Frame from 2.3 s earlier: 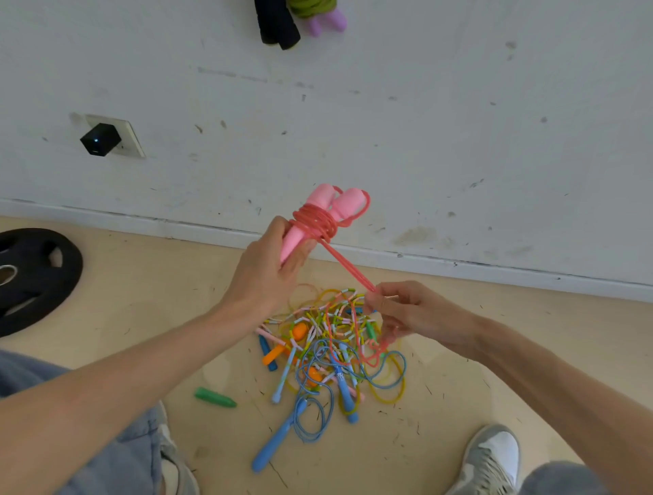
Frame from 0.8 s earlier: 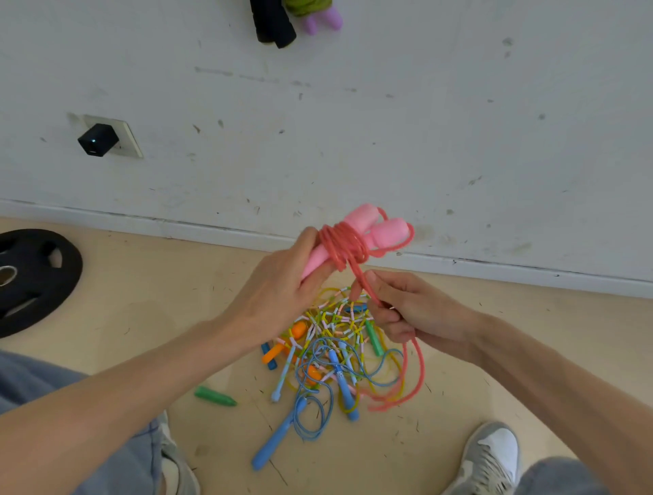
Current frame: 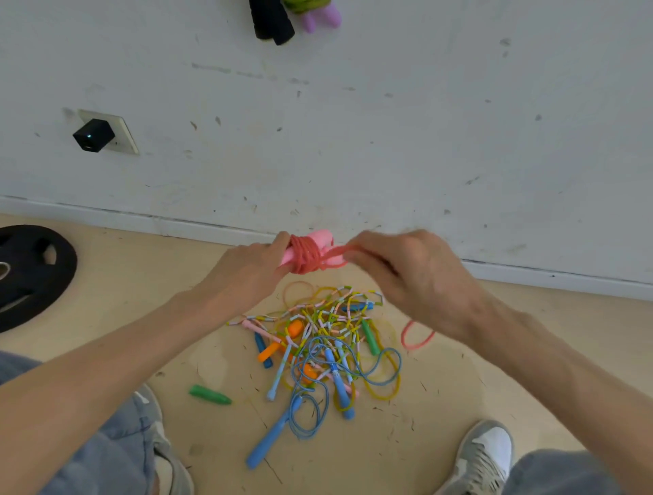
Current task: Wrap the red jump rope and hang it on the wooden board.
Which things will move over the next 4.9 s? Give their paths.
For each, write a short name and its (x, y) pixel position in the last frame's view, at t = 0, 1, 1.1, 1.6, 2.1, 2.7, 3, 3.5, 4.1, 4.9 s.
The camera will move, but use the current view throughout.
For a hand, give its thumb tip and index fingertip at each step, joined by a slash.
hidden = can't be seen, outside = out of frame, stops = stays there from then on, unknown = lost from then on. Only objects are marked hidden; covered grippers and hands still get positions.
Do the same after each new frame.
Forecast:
red jump rope with pink handles: (305, 254) (303, 243) (289, 246) (313, 302) (360, 329) (300, 261) (308, 286) (344, 312) (331, 285) (329, 306)
left hand: (291, 260)/(281, 240) (302, 262)/(296, 266) (287, 259)/(280, 266) (297, 307)/(294, 287) (345, 344)/(343, 330) (293, 279)/(284, 286) (291, 296)/(285, 282) (326, 326)/(315, 318) (328, 319)/(324, 261) (358, 319)/(351, 282)
right hand: (349, 252)/(345, 255) (363, 296)/(353, 311) (366, 290)/(361, 309) (340, 289)/(357, 301) (359, 289)/(366, 292) (365, 283)/(360, 295) (360, 297)/(358, 294) (361, 296)/(368, 289) (352, 286)/(357, 279) (341, 279)/(332, 292)

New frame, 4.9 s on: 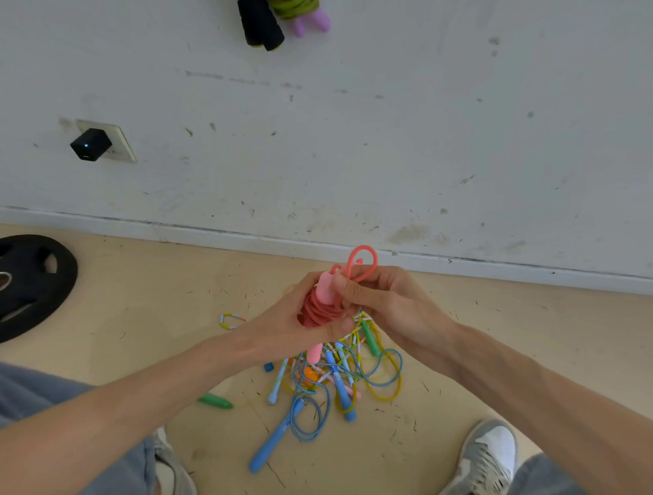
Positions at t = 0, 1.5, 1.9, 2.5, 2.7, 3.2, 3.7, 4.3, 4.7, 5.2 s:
red jump rope with pink handles: (323, 307) (326, 320) (352, 349) (294, 311) (294, 313) (297, 304) (302, 307) (298, 317) (283, 314) (287, 309)
left hand: (353, 320)/(346, 283) (355, 275)/(356, 290) (383, 295)/(393, 303) (310, 259)/(315, 282) (321, 275)/(317, 275) (326, 269)/(320, 266) (328, 267)/(322, 266) (330, 288)/(329, 272) (322, 287)/(327, 277) (326, 289)/(323, 278)
right hand: (334, 280)/(325, 293) (395, 253)/(374, 271) (404, 250)/(404, 265) (362, 257)/(348, 282) (357, 252)/(333, 261) (334, 267)/(337, 237) (344, 262)/(343, 242) (343, 275)/(326, 264) (341, 279)/(320, 259) (341, 270)/(331, 260)

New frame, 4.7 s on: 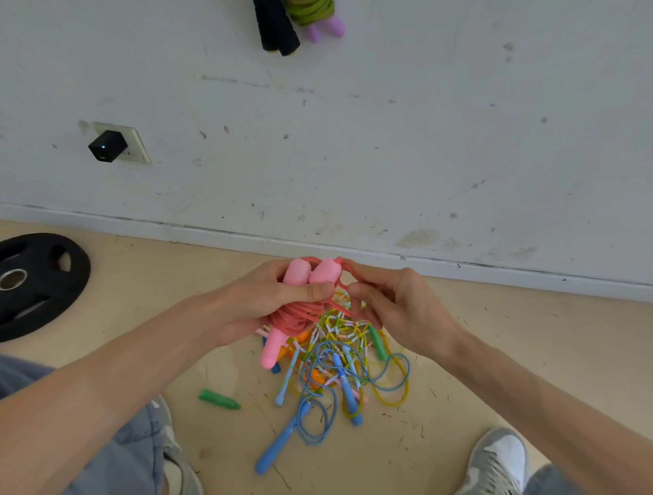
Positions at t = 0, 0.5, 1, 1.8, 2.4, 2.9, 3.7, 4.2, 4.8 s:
red jump rope with pink handles: (296, 315) (299, 310) (301, 310) (312, 301) (303, 303) (310, 309) (318, 281) (312, 282) (325, 292)
left hand: (335, 290)/(339, 279) (339, 291)/(335, 280) (339, 289)/(336, 274) (348, 269)/(342, 268) (332, 271)/(322, 260) (342, 278)/(333, 265) (340, 280)/(328, 264) (332, 284)/(324, 268) (348, 298)/(343, 272)
right hand: (353, 282)/(333, 261) (353, 273)/(343, 263) (354, 274)/(337, 265) (354, 253)/(348, 262) (363, 260)/(342, 246) (353, 257)/(359, 219) (347, 270)/(353, 265) (364, 278)/(352, 264) (353, 259)/(348, 274)

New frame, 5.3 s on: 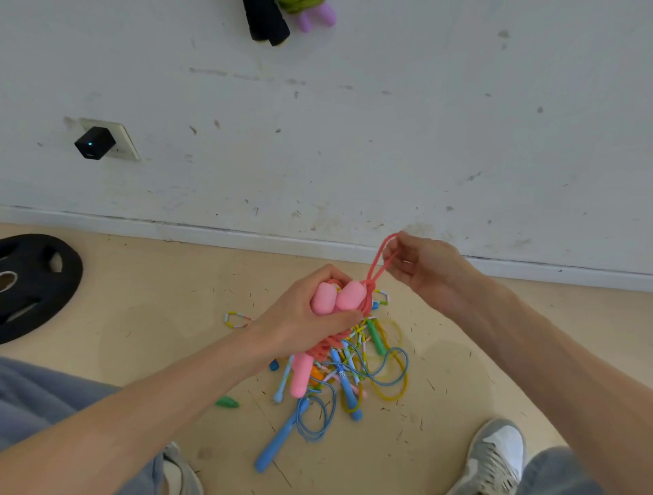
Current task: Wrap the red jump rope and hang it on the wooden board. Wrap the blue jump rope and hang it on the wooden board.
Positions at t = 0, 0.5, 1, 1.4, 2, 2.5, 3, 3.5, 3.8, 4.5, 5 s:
red jump rope with pink handles: (332, 327) (305, 329) (328, 315) (312, 320) (355, 271) (294, 191) (256, 65) (286, 6) (302, 13) (272, 39) (272, 39)
left hand: (361, 314)/(355, 292) (352, 320)/(343, 285) (362, 296)/(350, 298) (355, 273)/(326, 280) (371, 251)/(370, 228) (300, 89)/(306, 86) outside outside outside outside (288, 293)/(292, 291)
right hand: (394, 237)/(390, 243) (356, 217)/(352, 232) (361, 208)/(365, 223) (408, 187)/(407, 202) (356, 192)/(351, 218) (344, 92)/(331, 100) outside outside outside outside (362, 296)/(361, 298)

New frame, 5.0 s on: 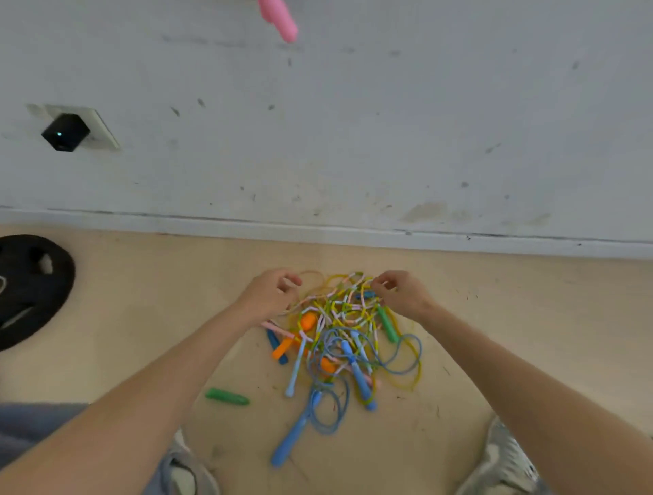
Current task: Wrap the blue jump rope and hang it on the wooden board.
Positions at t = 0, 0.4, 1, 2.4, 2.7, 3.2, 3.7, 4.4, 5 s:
blue jump rope: (332, 390) (334, 387) (342, 388) (323, 381) (308, 379) (291, 352) (369, 210) (401, 289) (424, 321)
left hand: (294, 289)/(299, 287) (308, 361)/(311, 349) (326, 396)/(322, 358) (302, 400)/(304, 387) (278, 395)/(276, 382) (266, 313)/(269, 319) (265, 106)/(298, 121) (315, 175)/(336, 188) (397, 258)/(410, 240)
right hand: (374, 287)/(372, 289) (347, 364)/(350, 340) (390, 305)/(382, 304) (354, 371)/(353, 359) (347, 377)/(346, 361) (334, 357)/(349, 354) (423, 154)/(412, 173) (448, 202)/(429, 217) (390, 251)/(391, 250)

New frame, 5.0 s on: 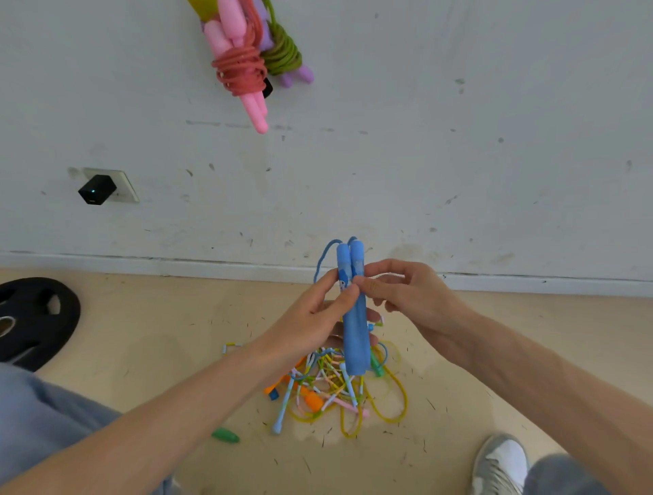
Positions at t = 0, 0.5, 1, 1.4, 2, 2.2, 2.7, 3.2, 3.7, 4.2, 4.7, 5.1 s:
blue jump rope: (353, 306) (354, 303) (345, 329) (297, 266) (328, 331) (321, 316) (288, 283) (313, 281) (311, 289) (291, 273) (310, 341) (347, 343)
left hand: (359, 282)/(370, 269) (365, 318)/(353, 332) (346, 341)/(341, 351) (301, 280)/(313, 290) (321, 345)/(318, 322) (322, 328)/(312, 309) (296, 297)/(275, 290) (317, 292)/(324, 313) (317, 301)/(320, 322) (302, 290)/(299, 296) (314, 363)/(301, 345) (344, 353)/(346, 333)
right hand: (356, 279)/(358, 278) (361, 285)/(362, 261) (360, 302)/(367, 320) (358, 312)/(342, 299) (325, 352)/(332, 362) (326, 341)/(324, 337) (347, 316)/(355, 319) (350, 296)/(339, 296) (351, 289)/(349, 252) (338, 317)/(337, 317) (309, 342)/(324, 353) (350, 319)/(350, 308)

